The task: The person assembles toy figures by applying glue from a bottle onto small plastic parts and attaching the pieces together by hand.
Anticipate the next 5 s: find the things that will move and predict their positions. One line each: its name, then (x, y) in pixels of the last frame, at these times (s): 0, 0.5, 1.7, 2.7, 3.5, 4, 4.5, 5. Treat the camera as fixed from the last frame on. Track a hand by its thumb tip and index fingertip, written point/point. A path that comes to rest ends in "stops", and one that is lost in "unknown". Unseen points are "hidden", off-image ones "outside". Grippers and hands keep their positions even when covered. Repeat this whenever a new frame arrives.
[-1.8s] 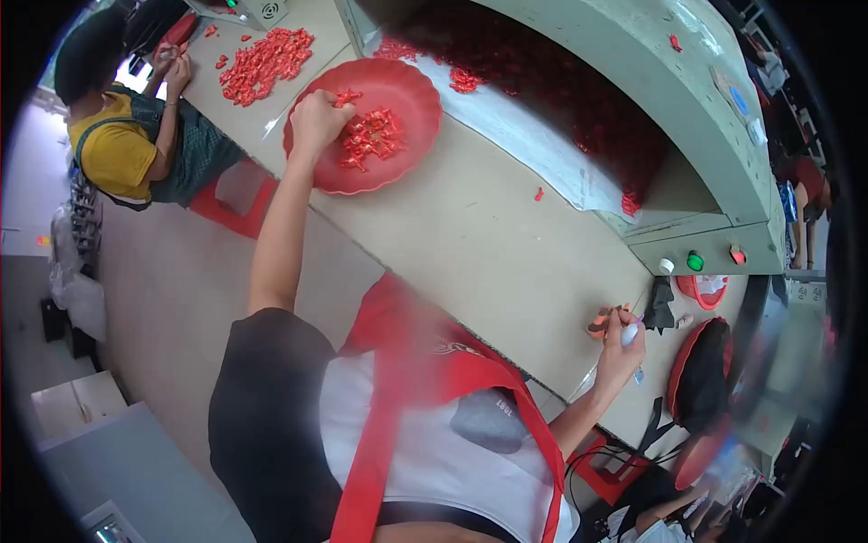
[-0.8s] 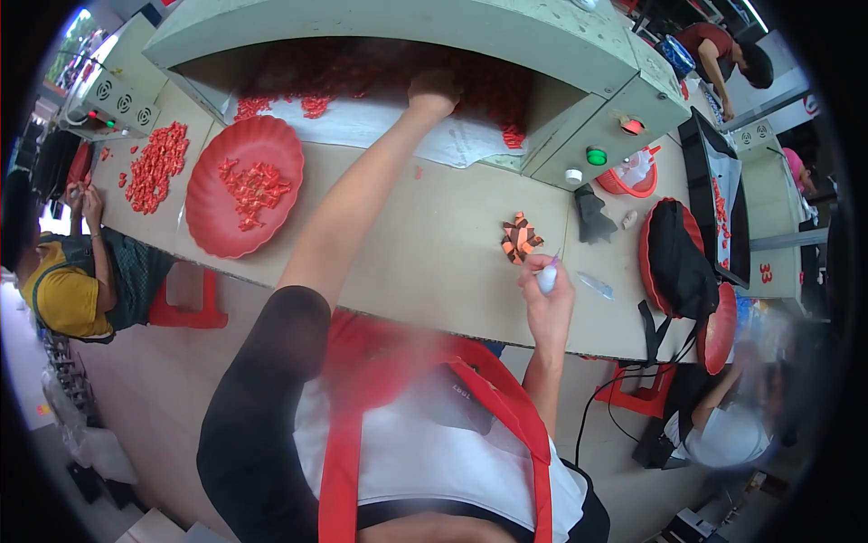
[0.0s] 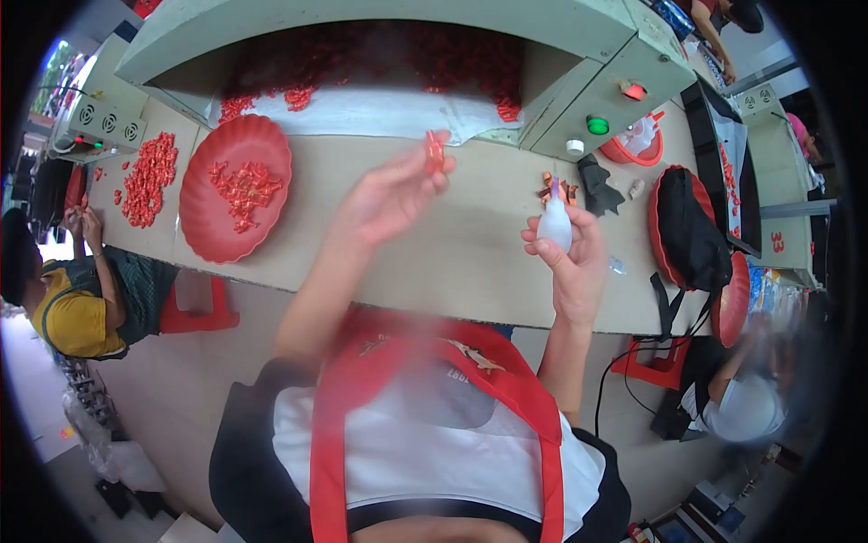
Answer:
white glue bottle with purple needle tip: (555, 224) (555, 255) (521, 276) (522, 278) (518, 282) (508, 226) (510, 171) (510, 126)
red and gold toy torso: (434, 153) (458, 192) (450, 209) (453, 212) (450, 212) (411, 191) (380, 199) (394, 184)
left hand: (414, 148)/(443, 137) (437, 187)/(465, 178) (434, 205)/(451, 180) (436, 204)/(459, 185) (434, 205)/(455, 184) (399, 194)/(411, 172) (367, 195)/(377, 177) (377, 185)/(392, 164)
right hand: (537, 241)/(553, 205) (530, 262)/(559, 227) (498, 269)/(516, 240) (495, 272)/(515, 243) (494, 275)/(512, 248) (483, 223)/(493, 204) (483, 96)/(478, 90) (470, 124)/(471, 124)

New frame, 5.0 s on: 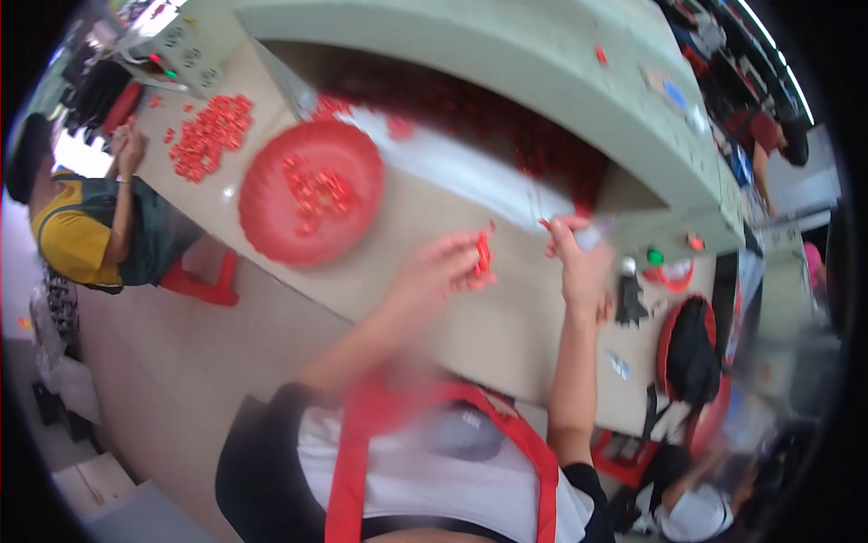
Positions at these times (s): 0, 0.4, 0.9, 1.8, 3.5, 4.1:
white glue bottle with purple needle tip: (589, 236) (588, 311) (544, 345) (571, 334) (587, 308) (576, 335)
orange and brown striped cloth: (605, 307) (605, 307) (605, 307) (605, 307) (605, 307) (544, 295)
red and gold toy torso: (483, 257) (519, 278) (521, 283) (517, 303) (515, 312) (522, 308)
small red toy arm: (547, 225) (539, 288) (529, 296) (530, 306) (532, 303) hidden
left hand: (471, 254)/(484, 237) (510, 279)/(523, 256) (512, 289)/(527, 266) (506, 304)/(523, 283) (501, 307)/(524, 304) (510, 303)/(525, 291)
right hand: (557, 222)/(556, 222) (554, 292)/(554, 286) (530, 301)/(544, 299) (534, 313)/(544, 309) (561, 294)/(558, 293) (550, 314)/(551, 304)

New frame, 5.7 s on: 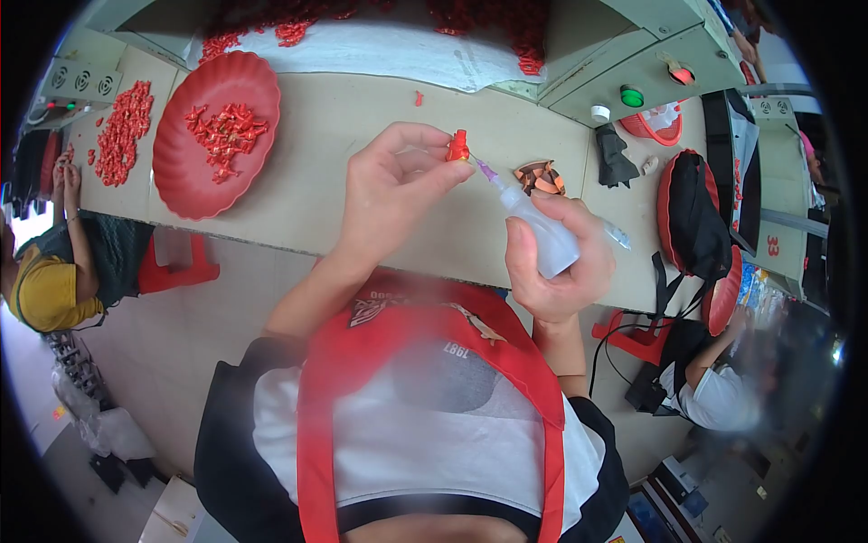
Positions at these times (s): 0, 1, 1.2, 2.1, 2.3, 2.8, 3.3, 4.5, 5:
white glue bottle with purple needle tip: (542, 235) (540, 237) (542, 236) (431, 85) (448, 104) (503, 177) (518, 182) hidden hidden
red and gold toy torso: (458, 147) (459, 149) (460, 150) (365, 148) (368, 146) (424, 160) (436, 167) stops
small red toy arm: (418, 98) (418, 98) (418, 98) (418, 95) (415, 102) (440, 174) (453, 179) hidden hidden
left hand: (456, 168)/(446, 143) (459, 169)/(447, 146) (460, 171)/(449, 148) (368, 164)/(355, 143) (371, 163)/(359, 147) (423, 177)/(409, 149) (428, 183)/(424, 154) (434, 185)/(438, 155) (437, 183)/(440, 154)
right hand: (512, 220)/(543, 198) (506, 224)/(537, 204) (510, 222)/(539, 202) (424, 99)/(437, 93) (417, 114)/(428, 100) (440, 185)/(452, 175) (452, 191)/(468, 187) unknown

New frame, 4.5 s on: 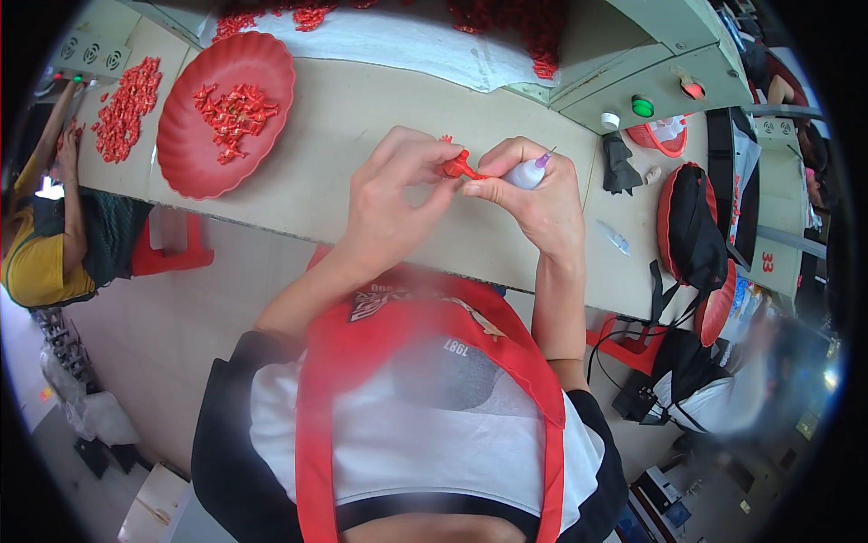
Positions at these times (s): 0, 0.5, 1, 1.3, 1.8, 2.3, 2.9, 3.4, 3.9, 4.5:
white glue bottle with purple needle tip: hidden hidden hidden (524, 164) (527, 182) (530, 183) (534, 188) (523, 185) (512, 178) (498, 173)
red and gold toy torso: (454, 166) (455, 163) (455, 160) (457, 152) (454, 147) (463, 153) (463, 156) (453, 151) (445, 149) (277, 84)
small red toy arm: hidden hidden hidden (477, 160) (470, 157) (475, 150) (481, 154) (466, 158) (459, 154) hidden
left hand: (448, 178)/(455, 148) (451, 176)/(457, 147) (451, 173)/(457, 144) (450, 168)/(456, 137) (454, 162)/(454, 134) (453, 170)/(458, 140) (459, 173)/(469, 148) (450, 169)/(450, 137) (444, 165)/(445, 135) (275, 97)/(268, 75)

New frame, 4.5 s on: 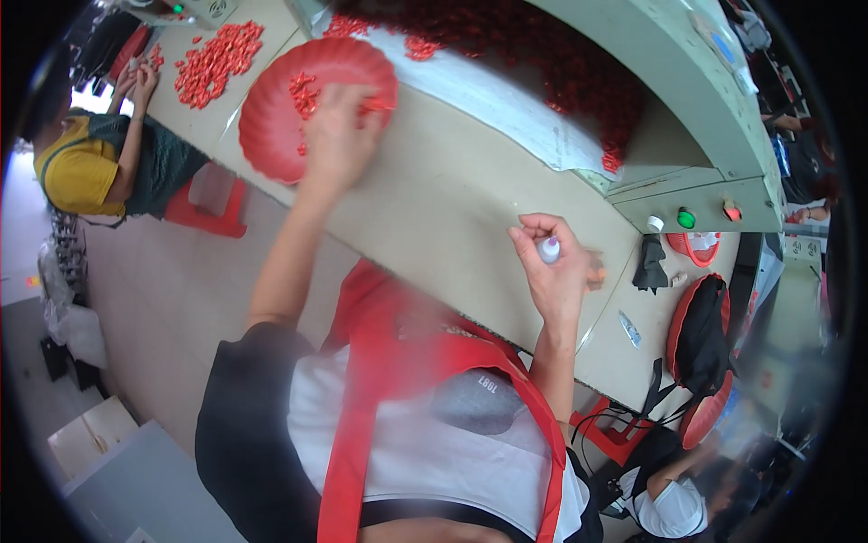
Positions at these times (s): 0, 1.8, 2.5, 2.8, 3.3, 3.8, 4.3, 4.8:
white glue bottle with purple needle tip: (548, 248) hidden (552, 237) (552, 236) (552, 234) (558, 244) (552, 319) (589, 303)
red and gold toy torso: hidden (504, 229) (509, 230) (507, 228) (507, 227) (515, 235) (530, 247) (544, 237)
left hand: (370, 116)/(370, 94) (310, 282)/(311, 288) (301, 386)/(305, 388) (307, 378)/(311, 381) (317, 362)/(323, 366) (305, 358)/(306, 358) (498, 254)/(518, 233) (534, 232)/(555, 216)
right hand: (516, 233)/(526, 226) (514, 232)/(504, 228) (525, 232)/(519, 226) (525, 231)/(519, 226) (523, 230)/(518, 224) (529, 237)/(525, 231) (534, 268)/(549, 264) (564, 295)/(603, 265)

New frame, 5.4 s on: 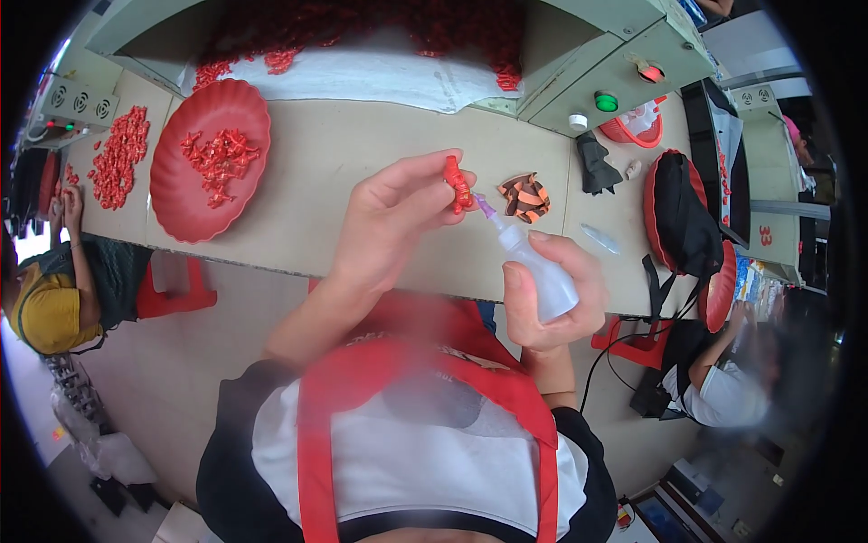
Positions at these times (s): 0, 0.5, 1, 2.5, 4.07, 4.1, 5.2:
white glue bottle with purple needle tip: (540, 276) (530, 264) (530, 267) hidden (500, 213) (497, 215) (495, 263)
red and gold toy torso: (458, 185) (451, 184) (451, 183) (364, 172) (421, 184) (420, 184) (437, 198)
left hand: (442, 184)/(455, 156) (434, 185)/(444, 153) (432, 182)/(444, 152) (352, 172)/(359, 148) (410, 194)/(413, 173) (410, 195)/(413, 175) (424, 208)/(436, 188)
right hand: (505, 266)/(542, 237) (500, 257)/(528, 229) (496, 257)/(527, 231) (467, 38)/(472, 22) (435, 205)/(447, 194) (435, 207)/(447, 195) (445, 221)/(458, 215)

